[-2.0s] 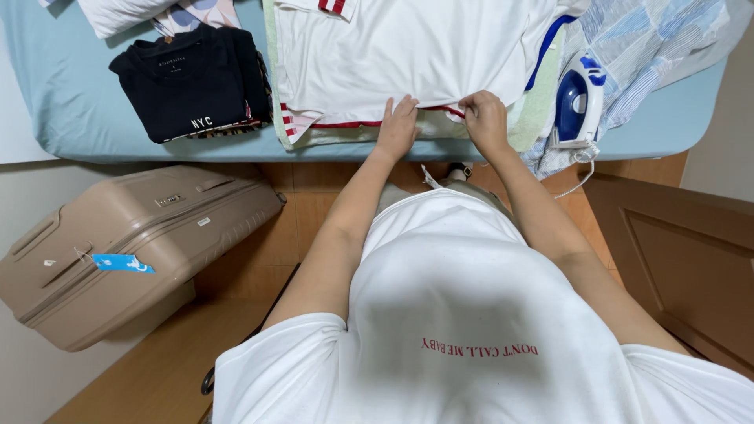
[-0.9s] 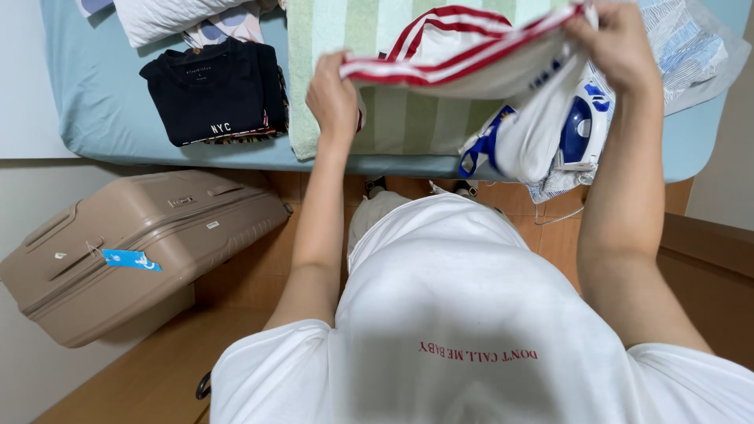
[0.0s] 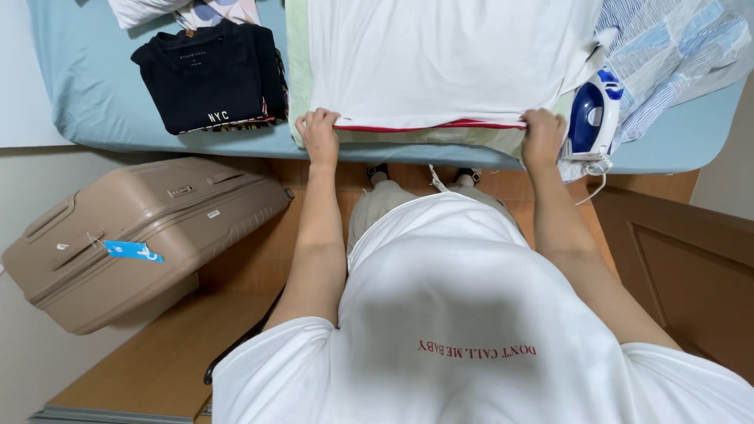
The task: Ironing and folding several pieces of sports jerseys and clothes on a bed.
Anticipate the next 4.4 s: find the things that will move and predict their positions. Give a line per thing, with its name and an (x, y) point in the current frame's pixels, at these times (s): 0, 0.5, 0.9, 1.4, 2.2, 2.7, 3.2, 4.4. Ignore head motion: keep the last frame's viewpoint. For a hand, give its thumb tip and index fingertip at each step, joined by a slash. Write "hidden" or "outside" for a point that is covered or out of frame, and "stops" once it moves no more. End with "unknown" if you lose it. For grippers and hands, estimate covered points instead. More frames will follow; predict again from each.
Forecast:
white Pilipinas basketball jersey: (442, 65) (456, 70) (430, 48) (430, 48) (430, 48) (457, 52) (454, 48) (447, 51)
blue and white iron: (595, 114) (595, 114) (591, 103) (557, 110) (464, 54) (431, 20) (397, 93) (302, 32)
left hand: (327, 126)/(337, 115) (430, 117)/(434, 99) (509, 107)/(518, 74) (458, 77)/(453, 44) (395, 77)/(378, 39) (329, 50)/(311, 46) (314, 49)/(301, 51) (282, 78)/(279, 84)
right hand: (532, 125)/(522, 120) (505, 131)/(503, 125) (587, 121)/(613, 108) (541, 129)/(554, 129) (467, 64)/(469, 63) (433, 19)/(438, 26) (402, 108)/(411, 101) (290, 56)/(307, 46)

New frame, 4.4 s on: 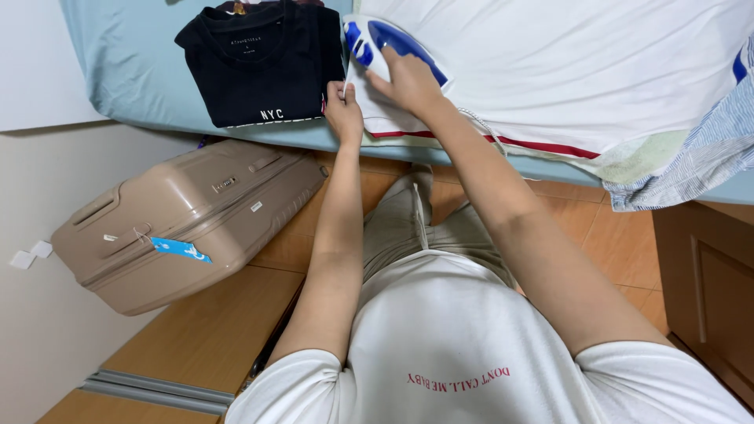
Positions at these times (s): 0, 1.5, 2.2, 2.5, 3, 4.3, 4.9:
white Pilipinas basketball jersey: (542, 71) (506, 66) (506, 66) (506, 66) (506, 66) (546, 75) (585, 51)
blue and white iron: (392, 59) (566, 48) (605, 103) (631, 63) (687, 146) (702, 138) (702, 138)
left hand: (349, 83)/(345, 89) (449, 70)/(419, 30) (455, 70)/(426, 31) (484, 81)/(471, 47) (638, 138)/(641, 99) (568, 184)/(583, 164) (411, 131)/(423, 105)
right hand: (368, 74)/(387, 60) (583, 29)/(601, 23) (625, 99)/(648, 93) (676, 39)/(701, 37) (732, 152)/(751, 144) (616, 183)/(618, 174) outside

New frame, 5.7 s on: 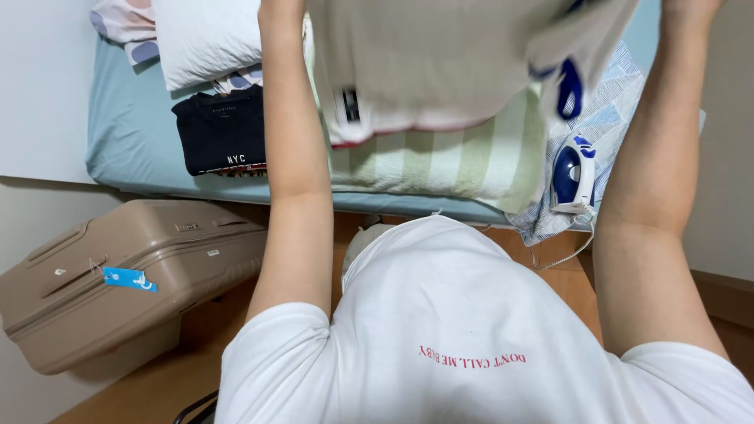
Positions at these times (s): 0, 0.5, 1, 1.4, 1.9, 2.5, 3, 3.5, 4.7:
white Pilipinas basketball jersey: (460, 80) (457, 75) (443, 112) (443, 105) (446, 109) (436, 81) (441, 69) (412, 62) (431, 140)

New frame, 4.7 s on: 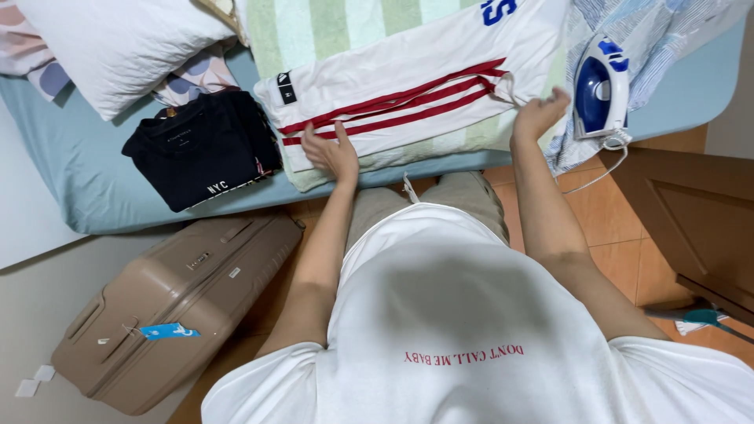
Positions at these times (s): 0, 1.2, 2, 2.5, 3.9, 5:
white Pilipinas basketball jersey: (418, 82) (443, 57) (428, 58) (393, 88) (411, 88) (430, 68)
left hand: (348, 121)/(317, 117) (382, 120)/(390, 119) (329, 94)/(320, 94) (259, 84)/(248, 49) (428, 5)/(423, 16) (376, 98)/(389, 76)
right hand: (533, 98)/(541, 87) (626, 8)/outside (386, 109)/(383, 108) (281, 149)/(299, 151) (454, 109)/(441, 104) (371, 81)/(381, 77)

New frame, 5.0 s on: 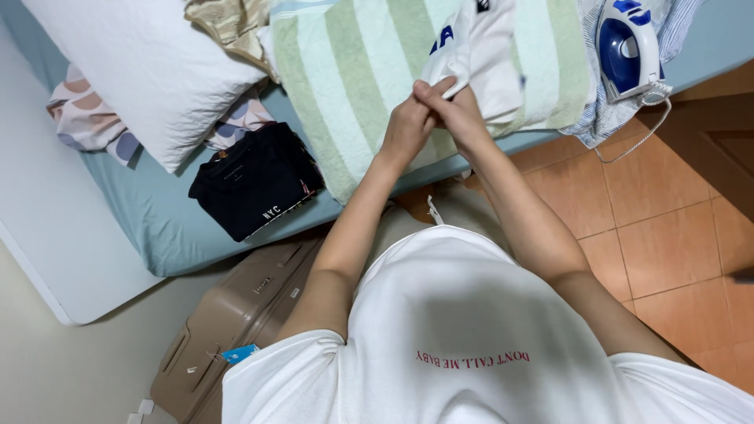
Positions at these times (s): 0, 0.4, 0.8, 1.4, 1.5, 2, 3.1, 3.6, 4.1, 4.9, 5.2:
white Pilipinas basketball jersey: (477, 59) (411, 61) outside (395, 78) (390, 76) (388, 76) (401, 73) (407, 79) (409, 78) (402, 71) (355, 102)
left hand: (429, 99)/(439, 75) (363, 83)/(358, 50) outside (377, 158)/(372, 150) (353, 126)/(348, 121) (319, 48)/(311, 56) (321, 38)/(313, 44) (338, 89)/(339, 88) (348, 89)/(344, 101) (343, 114)/(348, 117) (295, 140)/(300, 144)
right hand: (423, 85)/(431, 79) (443, 8)/(428, 16) outside (447, 129)/(453, 123) (438, 100)/(445, 90) (397, 20)/(413, 6) (423, 0)/(424, 8) (427, 67)/(434, 64) (412, 78)/(422, 73) (429, 86)/(430, 89) (372, 98)/(384, 96)

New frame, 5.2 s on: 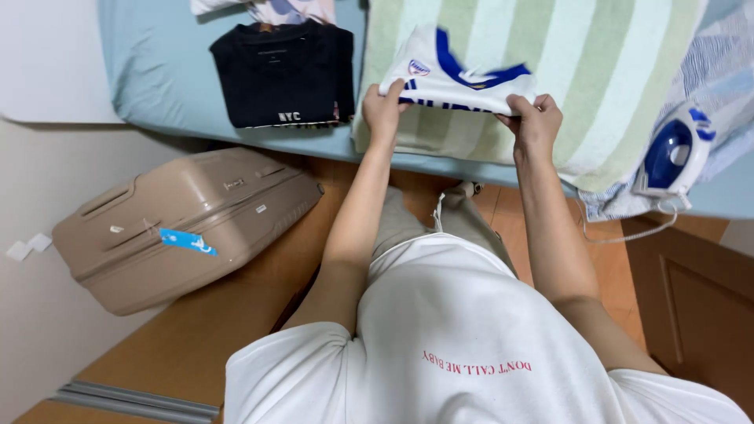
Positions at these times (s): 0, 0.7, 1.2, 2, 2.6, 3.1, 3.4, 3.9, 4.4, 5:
white Pilipinas basketball jersey: (459, 82) (249, 81) (238, 75) (249, 79) (255, 81) stops
black jersey with green print: hidden hidden hidden hidden hidden outside outside outside outside (423, 158)
left hand: (398, 81)/(395, 87) (193, 123)/(177, 116) (213, 68)/(197, 44) (222, 52)/(208, 26) outside outside outside outside (375, 41)/(383, 10) (416, 125)/(443, 112)
right hand: (514, 96)/(524, 102) (278, 117)/(275, 100) (228, 77)/(225, 39) (226, 54)/(230, 18) outside outside outside outside (421, 40)/(420, 25) (473, 178)/(504, 149)

